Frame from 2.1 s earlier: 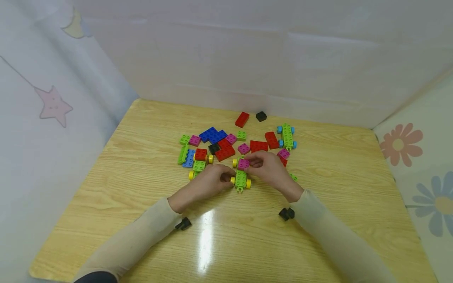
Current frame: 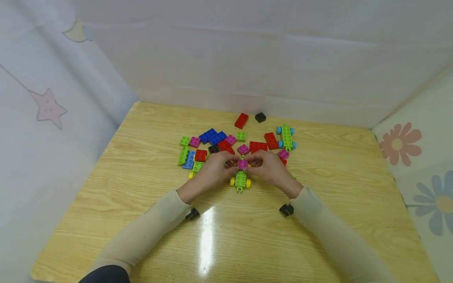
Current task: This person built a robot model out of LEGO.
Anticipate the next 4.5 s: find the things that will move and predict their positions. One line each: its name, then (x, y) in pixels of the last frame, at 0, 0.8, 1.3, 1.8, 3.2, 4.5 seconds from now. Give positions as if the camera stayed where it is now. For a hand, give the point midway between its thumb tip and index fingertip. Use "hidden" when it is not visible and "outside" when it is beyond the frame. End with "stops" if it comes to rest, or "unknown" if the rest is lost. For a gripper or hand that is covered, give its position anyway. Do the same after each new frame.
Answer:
long lime green brick: (183, 156) (183, 156) (183, 156) hidden (184, 155) (233, 159)
left hand: (234, 165) (234, 165) (233, 165) (206, 148) (180, 156) (227, 160)

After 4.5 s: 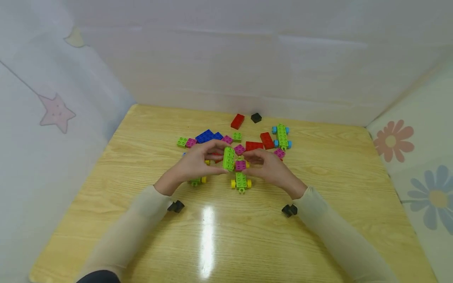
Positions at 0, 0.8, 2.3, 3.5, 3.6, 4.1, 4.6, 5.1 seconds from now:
long lime green brick: (229, 159) (240, 159) (241, 167) stops
left hand: (223, 160) (235, 158) (233, 169) stops

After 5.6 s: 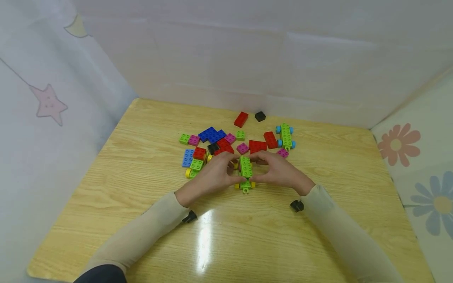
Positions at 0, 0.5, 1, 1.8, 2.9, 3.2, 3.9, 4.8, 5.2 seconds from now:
green toy car base with yellow wheels: (246, 179) (246, 180) (245, 180) (244, 181) (240, 175) stops
left hand: (238, 168) (238, 168) (237, 169) (237, 170) (230, 178) (229, 178) (228, 180) (227, 183) (228, 183)
right hand: (243, 168) (243, 169) (242, 171) (241, 171) (237, 166) (236, 165) (231, 146) (233, 140) (246, 146)

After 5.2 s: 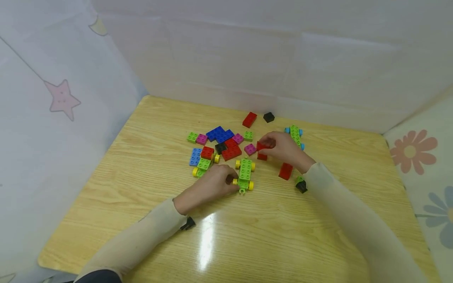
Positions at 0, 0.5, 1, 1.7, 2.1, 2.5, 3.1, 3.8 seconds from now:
small red square brick: (262, 156) (262, 155) (262, 155) (262, 153) (258, 152) (254, 152) (247, 158) (247, 160)
right hand: (254, 147) (257, 154) (256, 156) (256, 154) (251, 153) (245, 152) (241, 159) (240, 162)

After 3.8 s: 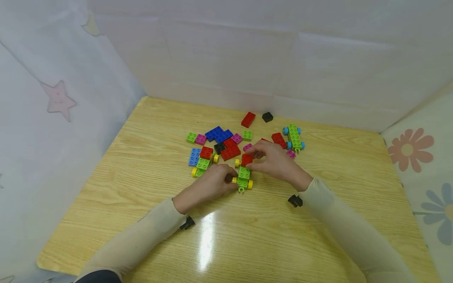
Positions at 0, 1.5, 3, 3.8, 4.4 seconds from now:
green toy car base with yellow wheels: (243, 177) (243, 177) (230, 175) stops
long lime green brick: (244, 170) (244, 170) (230, 167) stops
small red square brick: (246, 160) (246, 160) (233, 157) stops
left hand: (233, 182) (233, 181) (225, 185) (183, 155) (187, 156)
right hand: (239, 162) (240, 161) (227, 158) (238, 154) (247, 154)

